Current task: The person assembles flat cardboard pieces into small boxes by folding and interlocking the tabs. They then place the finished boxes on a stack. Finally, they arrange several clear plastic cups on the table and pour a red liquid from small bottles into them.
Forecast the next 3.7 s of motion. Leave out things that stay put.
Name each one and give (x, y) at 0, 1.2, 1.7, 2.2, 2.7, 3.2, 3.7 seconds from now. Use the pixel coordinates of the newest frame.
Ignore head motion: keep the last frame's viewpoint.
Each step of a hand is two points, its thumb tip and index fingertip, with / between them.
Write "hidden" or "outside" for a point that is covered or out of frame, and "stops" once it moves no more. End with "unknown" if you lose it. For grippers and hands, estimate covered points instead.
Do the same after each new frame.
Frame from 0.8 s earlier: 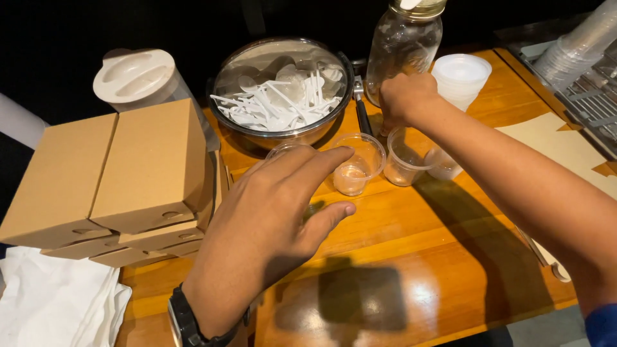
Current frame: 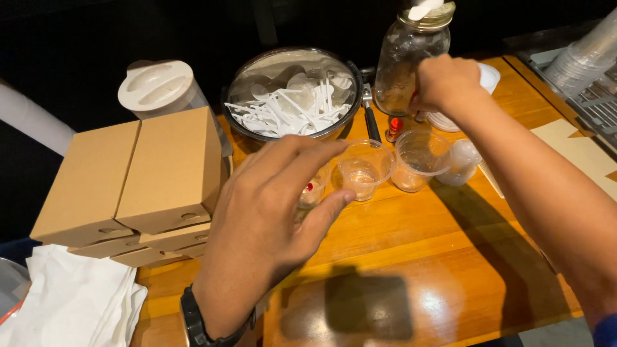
stack of brown cardboard boxes: (140, 191) (140, 191) (140, 191) (140, 191) (140, 205) (132, 212) (119, 238)
small red-capped bottle: hidden (426, 109) (425, 142) stops
left hand: (348, 189)/(340, 144) (347, 172)/(338, 144) (169, 208)/(129, 170) (4, 248)/(25, 210) outside/(57, 213) outside/(93, 217) outside
right hand: (417, 114)/(422, 92) (430, 131)/(437, 110) (374, 79)/(396, 88) (222, 178)/(232, 152) (205, 182)/(210, 161) (197, 186)/(207, 168) (245, 174)/(231, 152)

